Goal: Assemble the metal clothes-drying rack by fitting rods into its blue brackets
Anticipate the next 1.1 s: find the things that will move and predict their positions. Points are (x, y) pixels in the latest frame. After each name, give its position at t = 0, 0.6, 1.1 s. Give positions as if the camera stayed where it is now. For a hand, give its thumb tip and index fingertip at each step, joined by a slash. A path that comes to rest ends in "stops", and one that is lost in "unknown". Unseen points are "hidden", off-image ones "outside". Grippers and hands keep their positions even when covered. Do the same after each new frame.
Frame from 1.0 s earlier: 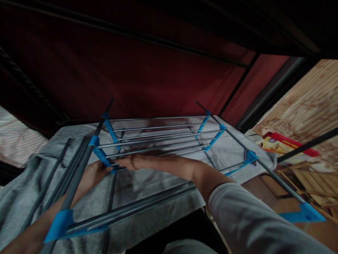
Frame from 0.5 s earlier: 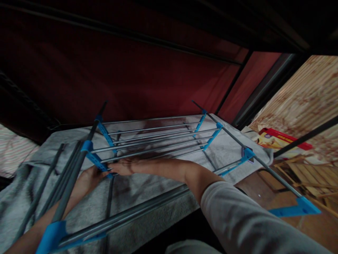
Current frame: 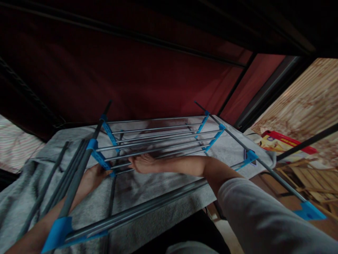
right hand: (128, 168)/(131, 164) (134, 166)/(140, 166) (130, 168)/(133, 166)

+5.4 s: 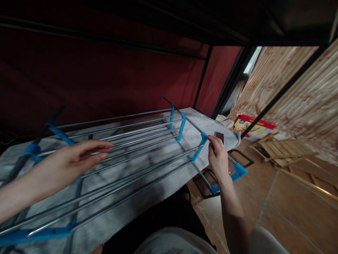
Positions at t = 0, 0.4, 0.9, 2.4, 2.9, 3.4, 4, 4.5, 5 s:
metal drying rack with blue brackets: (135, 159) (137, 158) (139, 155) stops
left hand: (116, 157)/(120, 148) (169, 165)/(173, 158) (173, 156)/(176, 154) (173, 157)/(177, 155) (174, 156)/(177, 156) (175, 156)/(176, 156) (175, 155)/(177, 156) (175, 156)/(177, 156) (176, 155)/(177, 159)
right hand: (210, 146)/(204, 138) (211, 143)/(208, 134) stops

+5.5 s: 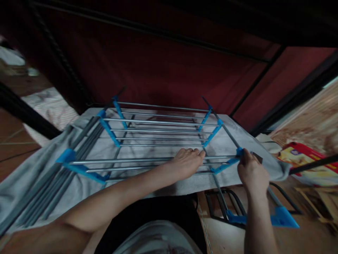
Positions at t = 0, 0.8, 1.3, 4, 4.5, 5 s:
grey metal rod: hidden hidden hidden hidden (63, 130) (21, 120)
left hand: (202, 164)/(201, 161) (196, 163)/(194, 163) (197, 163)/(195, 163) unknown
right hand: (242, 159)/(243, 150) (238, 156)/(242, 151) (237, 157)/(243, 151) (235, 155)/(240, 153) (236, 151)/(240, 153) (237, 150)/(240, 150)

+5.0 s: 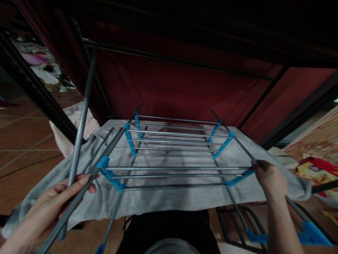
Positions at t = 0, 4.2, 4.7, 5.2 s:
grey metal rod: (81, 131) (166, 182) (168, 179) (169, 175)
left hand: (92, 183)/(91, 185) (145, 191)/(148, 186) (147, 184)/(149, 178) (103, 177)/(110, 175)
right hand: (254, 162)/(256, 163) (196, 180)/(191, 183) (172, 183)/(167, 179) (172, 179)/(168, 175)

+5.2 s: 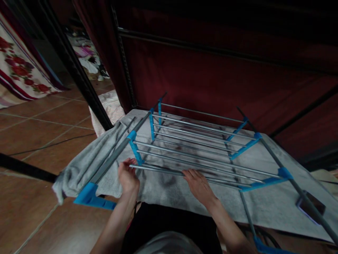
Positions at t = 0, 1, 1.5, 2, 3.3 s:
left hand: (123, 162)/(129, 162) (128, 146)/(139, 151) (131, 147)/(138, 153) (133, 148)/(138, 151) (129, 148)/(143, 152)
right hand: (186, 179)/(181, 174) (161, 170)/(157, 161) unknown

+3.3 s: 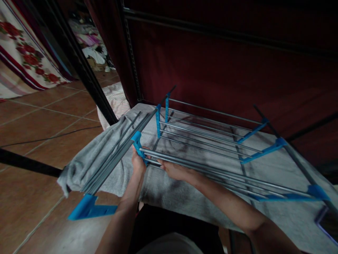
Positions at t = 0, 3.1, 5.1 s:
left hand: (133, 146)/(148, 151) (132, 147)/(137, 147) unknown

